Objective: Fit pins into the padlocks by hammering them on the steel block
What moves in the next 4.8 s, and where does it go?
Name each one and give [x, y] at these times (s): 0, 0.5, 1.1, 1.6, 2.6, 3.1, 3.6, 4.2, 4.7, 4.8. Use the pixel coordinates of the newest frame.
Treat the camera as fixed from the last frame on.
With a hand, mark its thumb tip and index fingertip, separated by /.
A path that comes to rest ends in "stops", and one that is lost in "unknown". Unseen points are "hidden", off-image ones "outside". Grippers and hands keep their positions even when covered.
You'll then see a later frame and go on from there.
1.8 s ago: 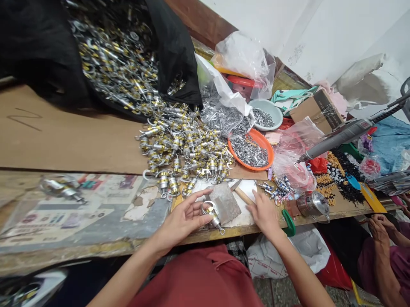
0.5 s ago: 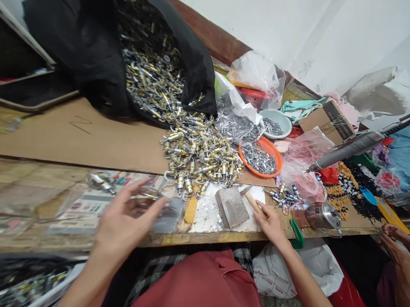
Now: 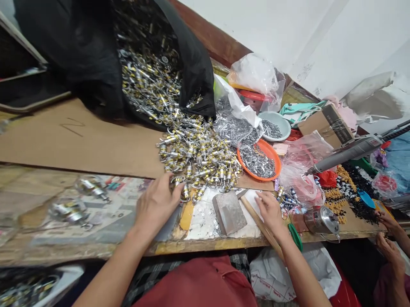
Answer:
silver and brass padlock: [173, 183] [162, 186] [227, 221] [225, 219] [226, 217] [227, 218] [225, 218] [224, 225] stops
left hand: [182, 182]/[176, 176] [180, 182]/[168, 164] [226, 207]/[221, 202] [224, 224]/[222, 213] [222, 217]/[228, 212] [227, 220]/[229, 215] [223, 217]/[222, 220] [222, 218]/[221, 222] [221, 219]/[221, 223] [222, 222]/[222, 216]
right hand: [259, 197]/[255, 191] [259, 170]/[257, 169] [231, 196]/[224, 193] [232, 201]/[228, 199] [234, 216]/[227, 209] [232, 221]/[232, 211] [233, 232]/[221, 231] [231, 241]/[220, 236] [227, 234]/[221, 230] [226, 233]/[222, 227]

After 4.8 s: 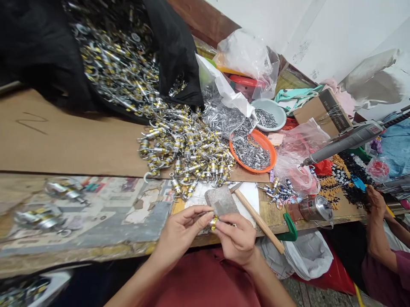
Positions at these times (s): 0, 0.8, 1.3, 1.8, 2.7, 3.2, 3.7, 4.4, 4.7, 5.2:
hammer with wooden handle: [247, 204] [247, 204] [247, 204] [247, 204] [247, 204] [247, 204] [247, 204] [258, 203] [241, 221] [241, 223]
left hand: [213, 219]/[214, 212] [215, 218]/[214, 197] stops
right hand: [219, 229]/[213, 224] [253, 163]/[252, 161] [258, 162]/[254, 161] [222, 221]/[210, 215] [212, 213]/[209, 204] [218, 216]/[206, 205] [221, 213]/[213, 201] [253, 208]/[252, 196] [245, 229]/[234, 213] [247, 228]/[232, 213]

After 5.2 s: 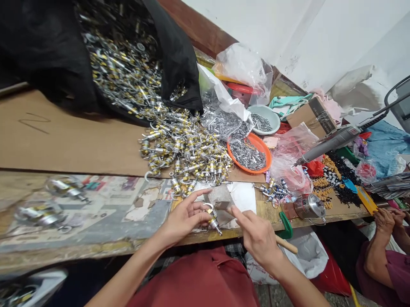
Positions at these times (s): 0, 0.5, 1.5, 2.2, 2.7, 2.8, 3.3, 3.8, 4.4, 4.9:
silver and brass padlock: [213, 221] [214, 218] [218, 209] [218, 213] [219, 217] [219, 217] [215, 217] [211, 214] [207, 218] [205, 222]
hammer with wooden handle: [240, 217] [249, 199] stops
left hand: [213, 213]/[212, 192] [211, 212]/[211, 208] [216, 209]/[219, 200] [217, 214]/[218, 212] [215, 216]/[221, 220] [215, 217]/[221, 220] [216, 223]/[215, 203] [211, 216]/[210, 195] [207, 219]/[206, 200] [205, 220]/[206, 202]
right hand: [245, 223]/[231, 208] [247, 201]/[246, 192] [237, 179]/[235, 182] [227, 222]/[219, 217] [229, 230]/[218, 228] [230, 229]/[219, 227] [222, 220]/[218, 218] [217, 221]/[213, 219] [222, 212]/[215, 213] [220, 209]/[214, 208]

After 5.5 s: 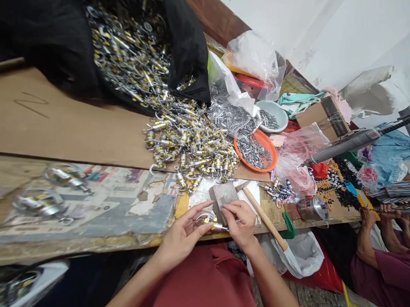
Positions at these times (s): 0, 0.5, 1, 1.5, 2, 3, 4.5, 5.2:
silver and brass padlock: [212, 224] [213, 224] [212, 225] [212, 227] [212, 227] [213, 229] [219, 225] [219, 220]
left hand: [213, 222]/[213, 203] [215, 223]/[214, 207] [214, 225]/[214, 207] [214, 227]/[215, 211] [213, 227]/[215, 212] [213, 232]/[217, 217] [219, 220]/[221, 193] [220, 216]/[219, 188]
right hand: [227, 210]/[221, 207] [227, 210]/[221, 207] [227, 210]/[221, 207] [226, 210]/[221, 207] [226, 209]/[222, 207] [227, 208]/[223, 205] [260, 160]/[258, 159] [228, 213]/[218, 214]

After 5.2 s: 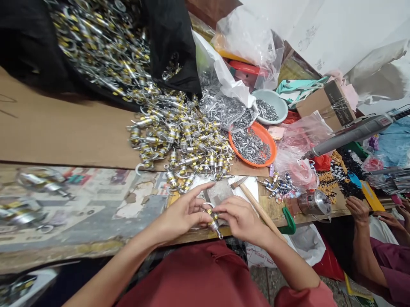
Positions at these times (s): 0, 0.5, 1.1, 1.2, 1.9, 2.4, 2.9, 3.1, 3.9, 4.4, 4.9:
silver and brass padlock: [213, 221] [213, 221] [214, 222] [214, 222] [214, 220] [214, 221] [213, 233] [215, 235] [221, 207] [221, 200] [219, 200]
hammer with wooden handle: [250, 196] [250, 196] [250, 196] [250, 196] [257, 207] [248, 220] [247, 197] [252, 199] stops
left hand: [213, 217]/[214, 186] [213, 217]/[215, 187] [213, 218]/[215, 187] [213, 218]/[215, 187] [213, 219]/[215, 187] [215, 216]/[215, 186] [215, 226]/[215, 219] [217, 229]/[219, 219] [220, 203]/[219, 203] [218, 200]/[220, 200] [219, 203]/[223, 203]
right hand: [223, 214]/[212, 214] [221, 213]/[216, 213] [211, 210]/[207, 212] [213, 209]/[208, 209] [257, 214]/[254, 198] [250, 228]/[234, 213] [249, 199]/[246, 189] [229, 205]/[225, 190] [254, 155]/[252, 153] [248, 167]/[244, 169] [225, 199]/[224, 198]

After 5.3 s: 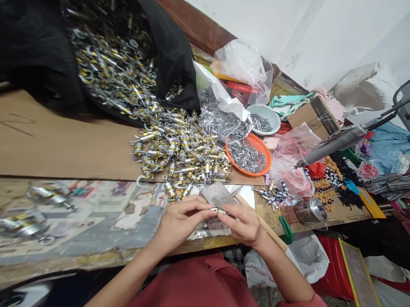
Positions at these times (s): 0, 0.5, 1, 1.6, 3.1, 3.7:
left hand: [213, 210]/[216, 212] [215, 219]/[217, 212] [214, 212]/[211, 191] [216, 219]/[214, 196] [216, 218]/[212, 196] [217, 217]/[211, 194]
right hand: [229, 221]/[216, 218] [225, 220]/[215, 217] [225, 236]/[213, 229] [214, 250]/[203, 248] [240, 198]/[235, 194] [250, 213]/[247, 197]

